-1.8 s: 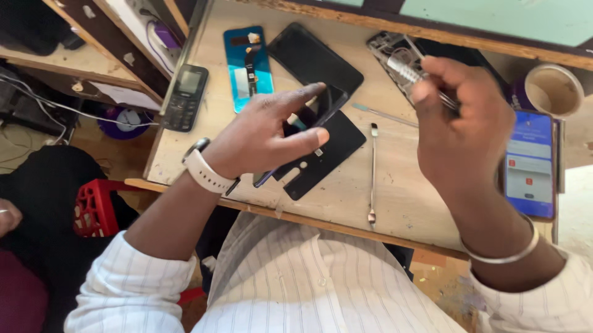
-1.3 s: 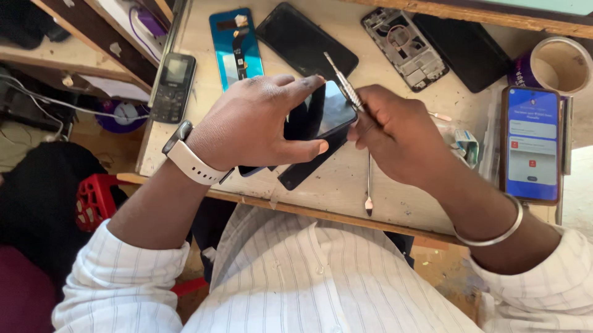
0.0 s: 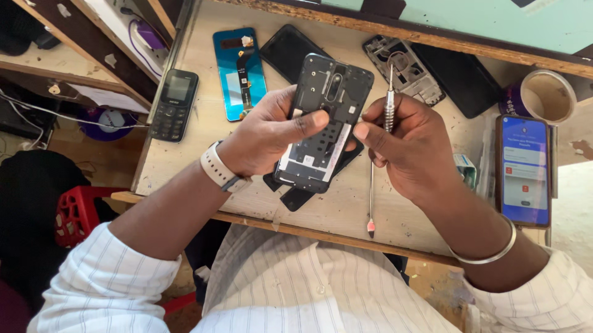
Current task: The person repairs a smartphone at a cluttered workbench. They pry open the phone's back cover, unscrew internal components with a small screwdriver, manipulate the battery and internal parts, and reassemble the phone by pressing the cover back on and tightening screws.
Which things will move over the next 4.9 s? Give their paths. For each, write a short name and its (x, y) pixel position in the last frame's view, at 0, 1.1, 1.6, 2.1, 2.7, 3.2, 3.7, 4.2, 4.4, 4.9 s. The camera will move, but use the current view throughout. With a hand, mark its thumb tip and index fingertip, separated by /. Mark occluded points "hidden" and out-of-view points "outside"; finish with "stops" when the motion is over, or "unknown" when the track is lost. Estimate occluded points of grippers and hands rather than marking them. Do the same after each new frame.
dark blue smartphone with back cover removed: (324, 123) (331, 137) (333, 124) (334, 129) (342, 122) (347, 131) (347, 136) (348, 147) (346, 152) (340, 151)
small silver precision screwdriver: (389, 109) (401, 128) (397, 114) (389, 114) (409, 112) (422, 122) (425, 129) (432, 152) (425, 168) (424, 201)
left hand: (321, 120)/(341, 107) (326, 114)/(345, 94) (338, 122)/(335, 99) (339, 132)/(322, 109) (339, 138)/(322, 112) (346, 149)/(328, 117) (348, 154)/(327, 124) (349, 159)/(329, 133) (345, 152)/(331, 133) (343, 163)/(322, 138)
right hand: (363, 130)/(369, 121) (374, 153)/(363, 132) (367, 130)/(368, 127) (353, 138)/(369, 134) (363, 133)/(379, 127) (369, 141)/(386, 137) (369, 149)/(392, 139) (368, 159)/(403, 145) (365, 166)/(403, 156) (370, 168)/(401, 161)

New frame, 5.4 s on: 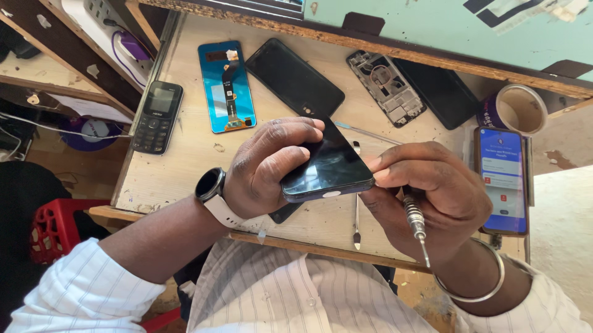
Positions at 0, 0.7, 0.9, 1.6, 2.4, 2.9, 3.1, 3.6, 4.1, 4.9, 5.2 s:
dark blue smartphone with back cover removed: (324, 164) (326, 166) (331, 173) (324, 199) (313, 194) (322, 199) (325, 201) (337, 212) (339, 195) (328, 166) (327, 170)
small silver precision screwdriver: (415, 218) (395, 219) (388, 235) (379, 247) (377, 255) (387, 256) (389, 251) (393, 265) (460, 239) (408, 129) (404, 130)
left hand: (329, 183)/(303, 155) (325, 181)/(311, 155) (336, 206)/(333, 170) (326, 241)/(338, 200) (318, 215)/(327, 188) (318, 208)/(338, 185) (321, 207)/(335, 188) (308, 216)/(335, 192) (331, 212)/(339, 177) (320, 193)/(328, 172) (320, 192)/(328, 175)
right hand: (356, 185)/(382, 174) (354, 183)/(374, 175) (351, 201)/(370, 193) (334, 216)/(365, 206) (333, 225)/(356, 215) (349, 217)/(372, 215) (342, 217)/(378, 211) (350, 221)/(387, 221) (381, 202)/(429, 193) (370, 148)/(387, 142) (367, 147)/(385, 141)

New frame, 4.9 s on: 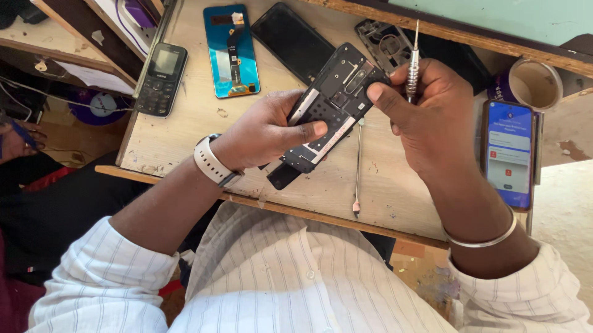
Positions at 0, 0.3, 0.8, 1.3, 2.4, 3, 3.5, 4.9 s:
dark blue smartphone with back cover removed: (332, 108) (330, 113) (330, 110) (330, 109) (336, 129) (299, 80) (290, 67) (314, 118)
small silver precision screwdriver: (413, 69) (409, 71) (408, 72) (412, 74) (388, 107) (381, 108) (339, 127) (382, 100)
left hand: (323, 131)/(331, 116) (322, 130)/(332, 121) (323, 133)/(334, 121) (317, 133)/(337, 120) (332, 168)/(352, 96) (307, 121)/(298, 39) (298, 106)/(284, 27) (309, 144)/(337, 86)
right hand: (374, 90)/(392, 85) (372, 90)/(389, 84) (372, 90)/(390, 82) (378, 97)/(396, 78) (376, 98)/(404, 79) (366, 110)/(363, 114) (326, 139)/(324, 131) (345, 109)/(380, 84)

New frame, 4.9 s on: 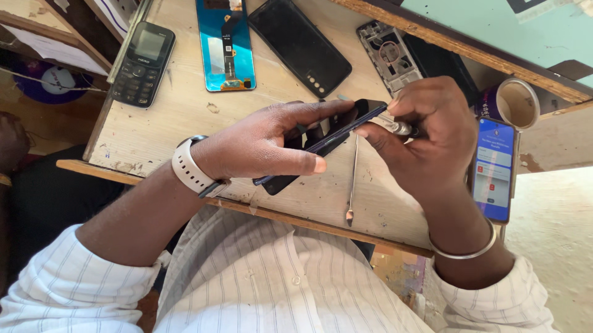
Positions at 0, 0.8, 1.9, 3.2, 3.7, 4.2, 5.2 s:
dark blue smartphone with back cover removed: (324, 139) (317, 129) (319, 116) (350, 133) (346, 132) (338, 134) (277, 112)
small silver precision screwdriver: (398, 128) (363, 152) (352, 154) (388, 200) (386, 199) (374, 199) (329, 175)
left hand: (321, 169)/(349, 106) (326, 160)/(347, 89) (331, 146)/(321, 69) (339, 171)/(357, 126) (340, 162)/(358, 123) (331, 163)/(348, 130) (274, 127)/(287, 103)
right hand: (358, 132)/(398, 111) (367, 144)/(369, 142) (350, 134)/(353, 112) (353, 164)/(374, 157) (356, 161)/(375, 152) (348, 162)/(366, 164) (331, 178)/(325, 169)

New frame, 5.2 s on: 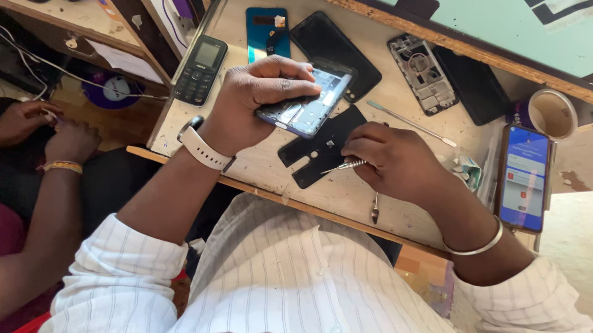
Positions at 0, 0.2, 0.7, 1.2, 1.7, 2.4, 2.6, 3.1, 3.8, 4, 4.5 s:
dark blue smartphone with back cover removed: (309, 100) (323, 115) (344, 130) (330, 144) (329, 166) (334, 135) (330, 121) (322, 124) stops
small silver precision screwdriver: (352, 163) (383, 160) (405, 166) (394, 172) (385, 186) (394, 156) (383, 141) (370, 141) (368, 136) (367, 137) (355, 144)
left hand: (305, 114)/(318, 91) (320, 131)/(334, 104) (344, 147)/(349, 127) (336, 102)/(348, 110) (343, 123)/(357, 128) (360, 93)/(356, 114) (362, 82)/(360, 104) (350, 88)/(346, 108) (351, 94)/(345, 117) stops
right hand: (354, 166)/(349, 155) (351, 145)/(368, 135) (372, 147)/(386, 133) (365, 144)/(387, 138) (361, 158)/(376, 155) (372, 131)/(391, 124) (364, 119)/(380, 109) (345, 118)/(362, 110) (343, 120)/(365, 111) (344, 119)/(361, 113) (325, 128)/(347, 119)

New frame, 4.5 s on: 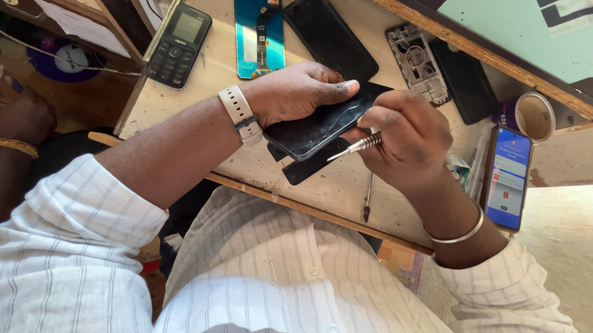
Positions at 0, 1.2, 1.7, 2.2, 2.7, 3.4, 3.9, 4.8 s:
dark blue smartphone with back cover removed: (324, 120) (327, 125) (329, 129) (338, 132) (328, 117) (332, 120) (331, 122) (337, 122)
small silver precision screwdriver: (367, 142) (398, 137) (407, 135) (415, 142) (409, 108) (428, 99) (422, 102) (396, 122)
left hand: (356, 86)/(350, 110) (360, 94)/(349, 117) (364, 98)/(355, 125) (370, 101)/(359, 139) (358, 87)/(359, 133) (357, 95)/(363, 137) (354, 92)/(375, 136) (371, 94)/(361, 102)
right hand: (335, 124)/(361, 116) (375, 115)/(395, 109) (375, 121)/(410, 111) (377, 129)/(424, 117) (374, 116)/(404, 99) (381, 122)/(409, 105) (380, 123)/(406, 115) (372, 109)/(394, 98)

